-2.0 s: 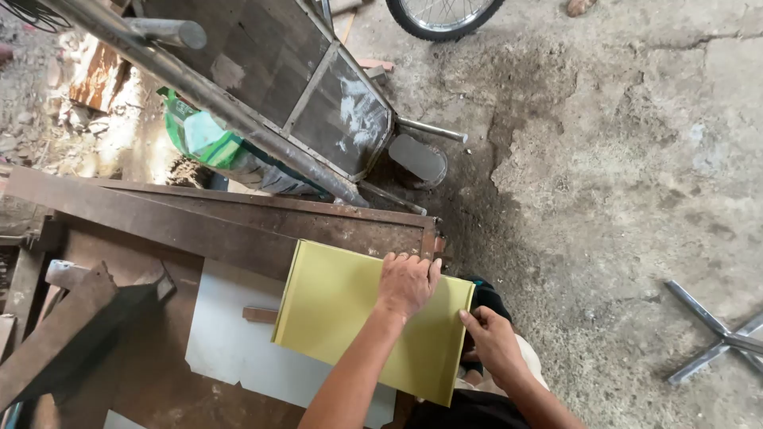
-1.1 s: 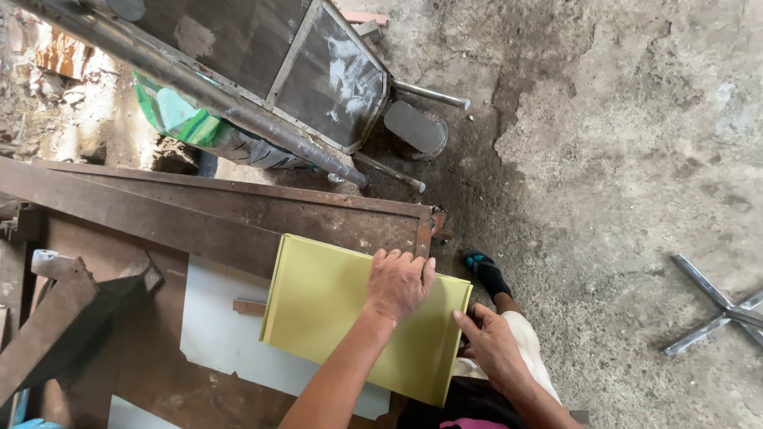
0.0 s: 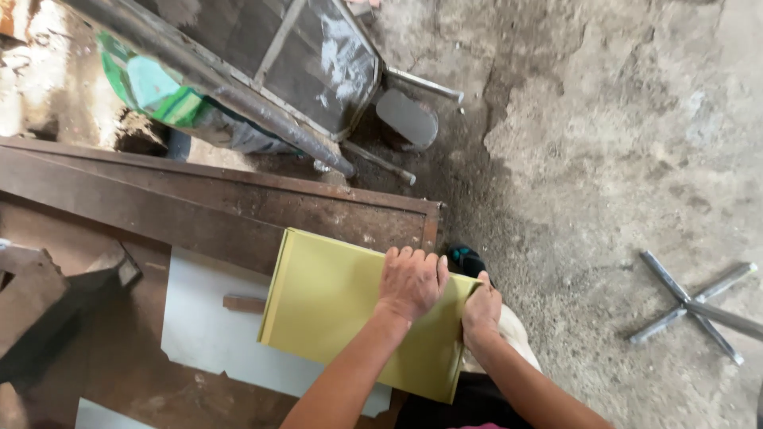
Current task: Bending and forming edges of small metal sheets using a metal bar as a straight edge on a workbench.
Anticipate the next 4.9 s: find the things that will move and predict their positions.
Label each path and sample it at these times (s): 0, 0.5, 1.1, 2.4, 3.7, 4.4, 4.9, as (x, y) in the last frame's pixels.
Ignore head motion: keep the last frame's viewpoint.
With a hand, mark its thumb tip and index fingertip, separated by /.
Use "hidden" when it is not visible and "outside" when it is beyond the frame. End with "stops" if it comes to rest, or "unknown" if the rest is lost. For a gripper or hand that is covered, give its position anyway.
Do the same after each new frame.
yellow and gray metal sheet with folded edges: (367, 313) (378, 302) (416, 260) (402, 255) (398, 254) (403, 282) (360, 402)
left hand: (445, 260)/(431, 273) (453, 244)/(434, 254) (380, 298)/(387, 309) (377, 292)/(368, 307) (461, 269)/(440, 233) (423, 335)/(424, 303) (356, 420)/(340, 417)
right hand: (486, 274)/(467, 283) (477, 305)/(466, 313) (518, 268)/(502, 266) (489, 296)/(485, 295) (507, 263)/(484, 259) (522, 264)/(500, 269) (417, 300)/(411, 325)

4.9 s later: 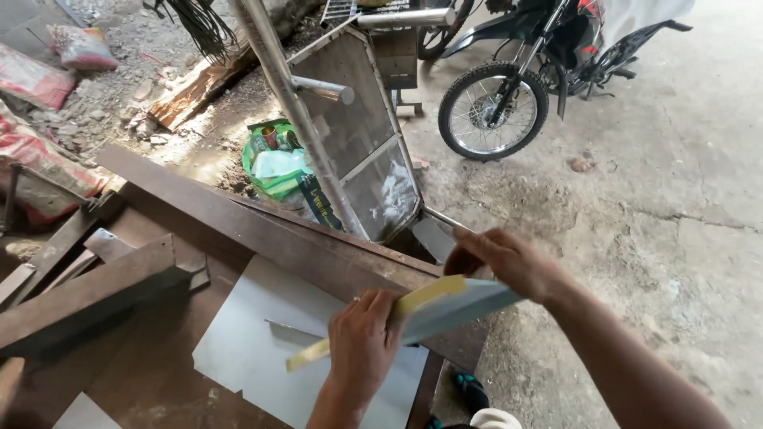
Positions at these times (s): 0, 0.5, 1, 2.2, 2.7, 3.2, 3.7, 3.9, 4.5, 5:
yellow and gray metal sheet with folded edges: (411, 312) (433, 296) (419, 294) (417, 304) (401, 297) (402, 298) (408, 295) (414, 293) (398, 300) (404, 310)
left hand: (407, 322)/(403, 301) (382, 298)/(380, 312) (367, 293)/(370, 293) (368, 301)/(369, 296) (355, 299)/(357, 297) (353, 299)/(354, 295) (359, 302)/(358, 301) (363, 302)/(362, 301) (350, 300)/(353, 297) (311, 261)/(328, 276)
right hand: (466, 233)/(453, 274) (386, 237)/(426, 263) (369, 258)/(410, 279) (375, 268)/(413, 293) (391, 258)/(420, 284) (388, 260)/(413, 281) (353, 277)/(379, 299) (358, 279)/(383, 296) (394, 252)/(417, 281) (578, 227)/(526, 217)

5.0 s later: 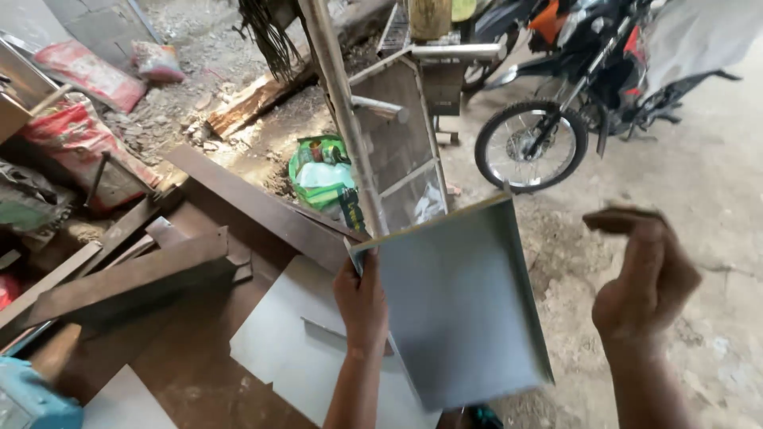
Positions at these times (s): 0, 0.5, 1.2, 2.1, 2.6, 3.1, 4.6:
yellow and gray metal sheet with folded edges: (455, 304) (471, 328) (498, 337) (434, 292) (441, 297) (444, 281) (485, 286)
left hand: (370, 248)/(382, 265) (418, 261)/(420, 271) (449, 300)/(446, 303) (378, 273)/(381, 272) (511, 294)/(479, 253) (513, 276)/(486, 248) (505, 276)/(492, 242)
right hand: (652, 222)/(594, 214) (486, 224)/(488, 226) (465, 265)/(481, 300) (506, 300)/(494, 279) (509, 305)/(497, 283) (544, 263)/(522, 264) (521, 262)/(509, 277)

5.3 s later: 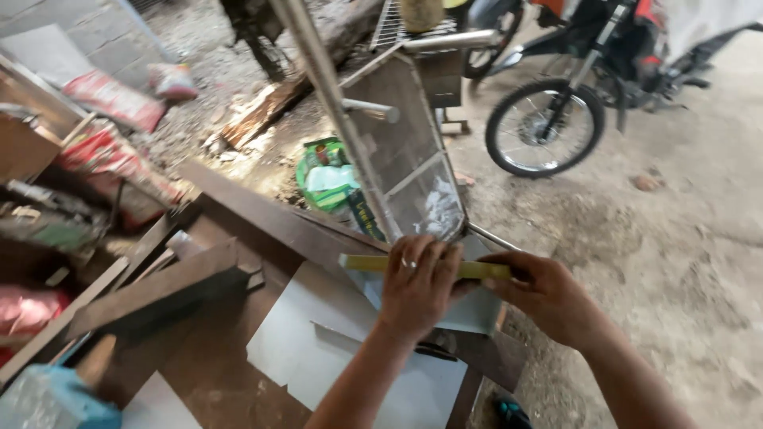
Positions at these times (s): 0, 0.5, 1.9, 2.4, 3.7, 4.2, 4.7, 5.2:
yellow and gray metal sheet with folded edges: (429, 288) (431, 330) (399, 279) (408, 298) (410, 298) (416, 283) (429, 300) (448, 330)
left hand: (481, 278)/(457, 246) (387, 291)/(397, 287) (482, 355)/(477, 338) (501, 351)/(495, 338) (502, 354)/(498, 334) (508, 398)/(503, 386) (381, 294)/(370, 282) (434, 356)/(435, 352)
right hand: (487, 282)/(480, 268) (492, 308)/(483, 298) (497, 348)/(473, 309) (505, 340)/(489, 318) (507, 341)/(509, 339) (475, 353)/(472, 331) (494, 340)/(480, 324) (536, 354)/(524, 341)

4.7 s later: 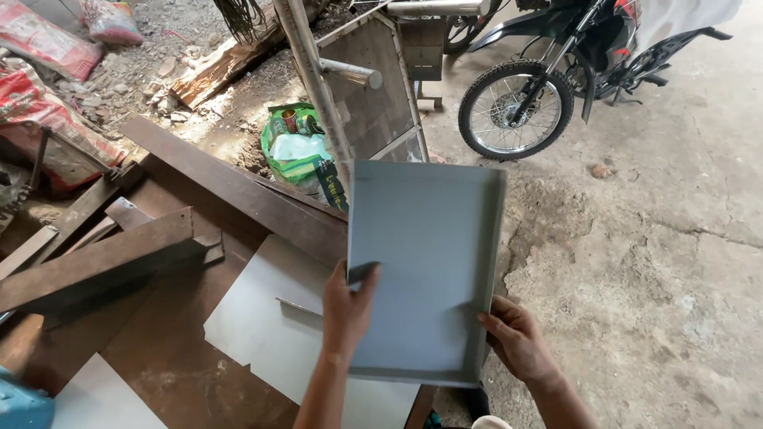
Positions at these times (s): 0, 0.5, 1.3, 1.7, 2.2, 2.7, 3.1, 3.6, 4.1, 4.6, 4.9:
yellow and gray metal sheet with folded edges: (423, 274) (437, 304) (421, 332) (463, 333) (479, 353) (476, 361) (462, 349) (440, 321) (422, 328) (417, 332) (407, 337)
left hand: (378, 269)/(363, 257) (426, 330)/(429, 325) (502, 338)/(479, 300) (529, 348)/(498, 303) (545, 370)/(523, 316) (542, 377)/(520, 317) (503, 327)/(470, 294) (437, 242)/(419, 242) (492, 308)/(461, 277) (504, 360)/(485, 319) (484, 311)/(461, 316)
right hand: (484, 312)/(469, 297) (519, 324)/(507, 313) (479, 381)/(472, 377) (542, 320)/(520, 304) (537, 322)/(521, 314) (533, 317)/(518, 317) (573, 295)/(544, 297) (525, 343)/(520, 357) (534, 342)/(530, 365) (464, 395)/(458, 401) (455, 401)/(449, 408)

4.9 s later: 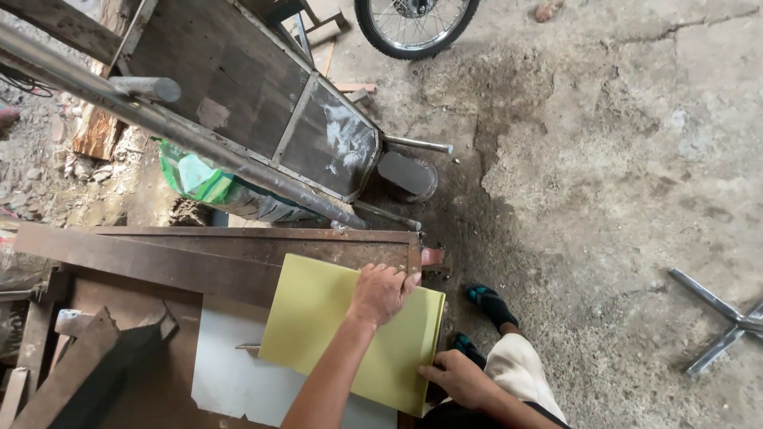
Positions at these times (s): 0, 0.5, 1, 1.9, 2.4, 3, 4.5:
right hand: (421, 370)/(421, 374) (445, 307)/(443, 309) (442, 308)/(441, 308) (469, 285)/(448, 295) (471, 289)/(451, 304) (473, 288)/(454, 305) (466, 292)/(450, 307)

